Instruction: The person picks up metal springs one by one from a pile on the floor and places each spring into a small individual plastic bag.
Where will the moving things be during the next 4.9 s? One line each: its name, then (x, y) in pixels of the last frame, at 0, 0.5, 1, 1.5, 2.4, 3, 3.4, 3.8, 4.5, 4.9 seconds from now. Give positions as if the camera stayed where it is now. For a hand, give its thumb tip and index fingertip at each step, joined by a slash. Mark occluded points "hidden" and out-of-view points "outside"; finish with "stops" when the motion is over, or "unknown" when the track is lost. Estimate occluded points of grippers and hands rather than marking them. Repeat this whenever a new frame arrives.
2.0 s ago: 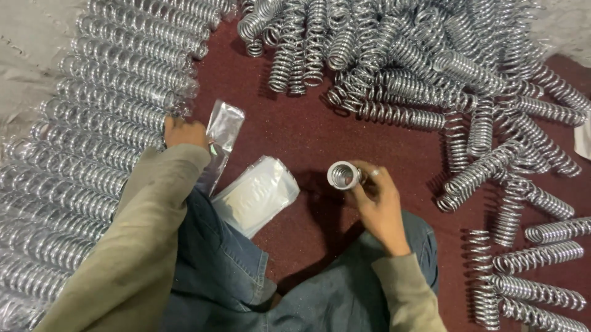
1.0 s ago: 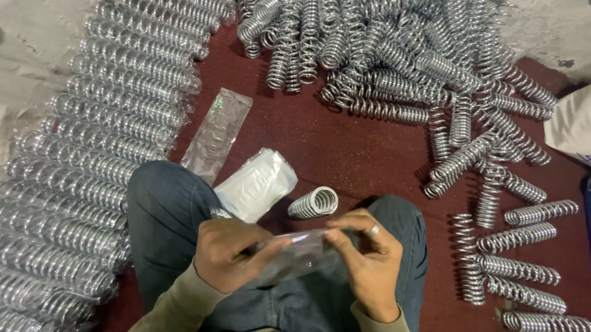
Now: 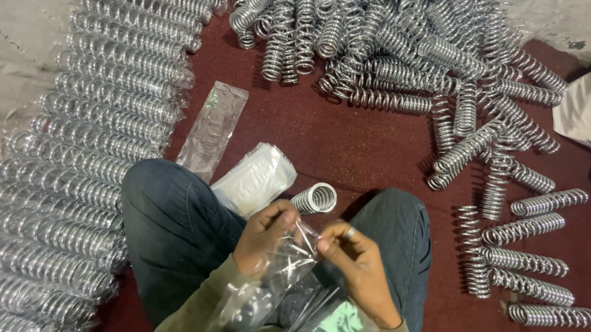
chrome coil spring: (314, 200) (314, 200) (314, 200) (314, 200) (314, 197) (308, 192) (306, 222) (303, 221) (215, 52) outside
clear plastic bag: (277, 272) (298, 228) (371, 160) (341, 169) (323, 184) (308, 188) (306, 222) (303, 221) (215, 52) outside
left hand: (293, 216)/(297, 228) (303, 187)/(303, 191) (295, 188)/(296, 199) (289, 194)/(288, 200) (312, 216)/(305, 187) (310, 236)/(296, 196) (311, 229)/(324, 202) (329, 238)/(331, 219) unknown
right hand: (320, 241)/(319, 243) (323, 190)/(317, 195) (328, 206)/(329, 184) (355, 192)/(357, 189) (356, 198)/(357, 193) (302, 250)/(310, 200) (314, 234)/(304, 230) (326, 230)/(318, 190) (368, 229)/(370, 220) (364, 220)/(367, 214)

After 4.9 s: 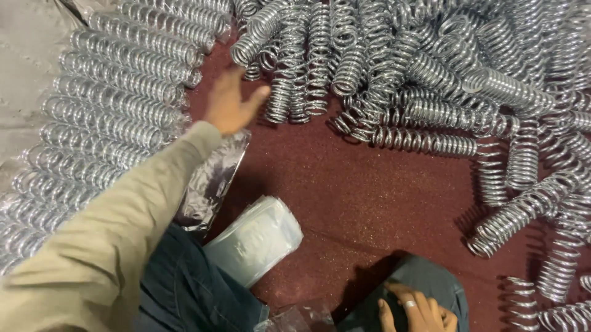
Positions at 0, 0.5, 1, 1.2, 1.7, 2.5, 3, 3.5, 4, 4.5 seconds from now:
clear plastic bag: (297, 317) (297, 317) (297, 317) (297, 317) (297, 317) (297, 317) (297, 317) (303, 316) outside outside
chrome coil spring: hidden (290, 55) (338, 280) (374, 304) (381, 300) (354, 314) (365, 301) (316, 285) (319, 325) (319, 325)
chrome coil spring: hidden hidden (312, 280) (316, 285) outside hidden hidden hidden hidden hidden
chrome coil spring: hidden hidden (297, 148) (297, 148) (296, 131) (304, 297) (292, 156) stops
left hand: (269, 89)/(236, 62) (292, 83)/(295, 93) (309, 313)/(307, 284) (302, 312)/(303, 295) (313, 150)/(284, 118) (328, 312)/(347, 276) (254, 237)/(243, 215) (294, 305)/(282, 307) outside outside
right hand: (382, 300)/(386, 289) (374, 294)/(373, 281) (324, 292)/(337, 271) outside/(357, 291) (341, 331)/(370, 296) outside/(371, 296) (340, 311)/(354, 282) (300, 296)/(310, 275) outside outside

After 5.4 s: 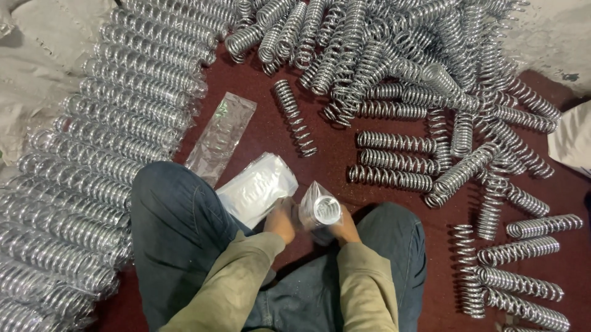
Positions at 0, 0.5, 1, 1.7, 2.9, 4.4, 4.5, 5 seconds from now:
clear plastic bag: (316, 212) (319, 207) (306, 231) (256, 252) (60, 189) stops
chrome coil spring: (323, 212) (321, 210) (300, 233) (250, 253) (60, 189) stops
chrome coil spring: (295, 118) (295, 118) (295, 118) (295, 118) (310, 196) (312, 210) stops
clear plastic bag: (221, 137) (221, 137) (221, 137) (221, 137) (225, 127) (281, 306) (286, 311) (307, 241)
left hand: (301, 210)/(294, 209) (315, 227)/(309, 207) (314, 247)/(313, 217) (286, 254)/(274, 227) (226, 126)/(210, 120) (313, 264)/(308, 260) (306, 268)/(309, 270) (308, 190)/(310, 200)
right hand: (321, 217)/(317, 209) (323, 235)/(322, 215) (321, 231)/(317, 223) (316, 258)/(329, 249) (307, 176)/(326, 184) (320, 252)/(326, 260) (330, 253)/(336, 264) (334, 197)/(325, 201)

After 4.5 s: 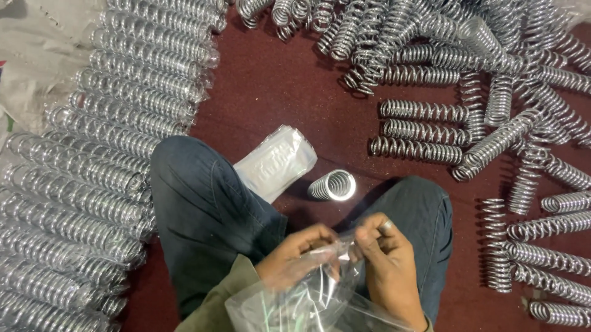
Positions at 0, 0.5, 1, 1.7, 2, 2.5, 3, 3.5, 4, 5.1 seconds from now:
chrome coil spring: (331, 186) (331, 186) (331, 186) (329, 186) (330, 190) (343, 237) (193, 122) (79, 133) (81, 138) (81, 138)
clear plastic bag: (309, 290) (329, 218) (328, 182) (328, 183) (330, 182) (343, 233) (197, 121) (79, 133) (81, 138) (81, 138)
clear plastic bag: hidden hidden (312, 243) (312, 243) (312, 243) (312, 243) (312, 243) (312, 243) (312, 232) (355, 266)
chrome coil spring: (416, 150) (416, 150) (416, 150) (416, 150) (416, 150) (416, 150) (416, 150) (418, 153) (354, 165) (329, 182)
left hand: (327, 244)/(330, 246) (327, 164)/(329, 173) (306, 181)/(302, 182) (312, 203)/(317, 186) (334, 224)/(320, 179) (374, 244)/(369, 239) (225, 143)/(230, 130) (189, 156)/(174, 141) (301, 222)/(294, 208) (291, 243)/(312, 238)
right hand: (352, 229)/(358, 240) (355, 170)/(345, 175) (333, 188)/(333, 184) (326, 210)/(327, 187) (337, 221)/(336, 184) (362, 239)/(371, 227) (342, 219)/(344, 211) (362, 160)/(384, 146) (374, 150)/(389, 154) (363, 224)/(354, 242)

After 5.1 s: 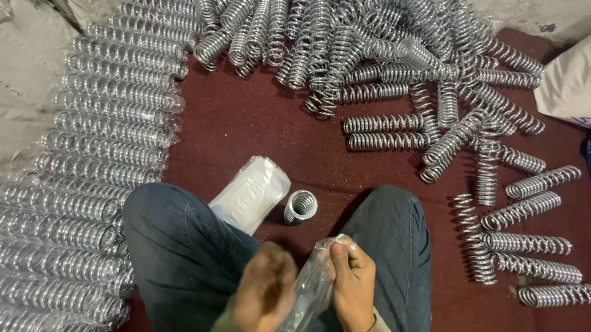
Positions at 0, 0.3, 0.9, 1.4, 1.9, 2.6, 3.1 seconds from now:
clear plastic bag: (312, 286) (295, 296) (304, 221) (293, 203) (302, 173) (301, 268) (82, 141)
chrome coil spring: (300, 207) (300, 207) (300, 207) (300, 207) (302, 179) (301, 268) (82, 139)
left hand: (263, 273)/(286, 265) (304, 265)/(300, 268) (286, 190)/(295, 199) (279, 221)/(272, 204) (306, 218)/(288, 195) (333, 266)/(336, 255) (133, 168)/(127, 144)
right hand: (334, 242)/(329, 261) (321, 251)/(333, 256) (315, 189)/(308, 192) (304, 208)/(310, 206) (297, 237)/(310, 204) (334, 257)/(326, 216) (441, 239)/(454, 229)

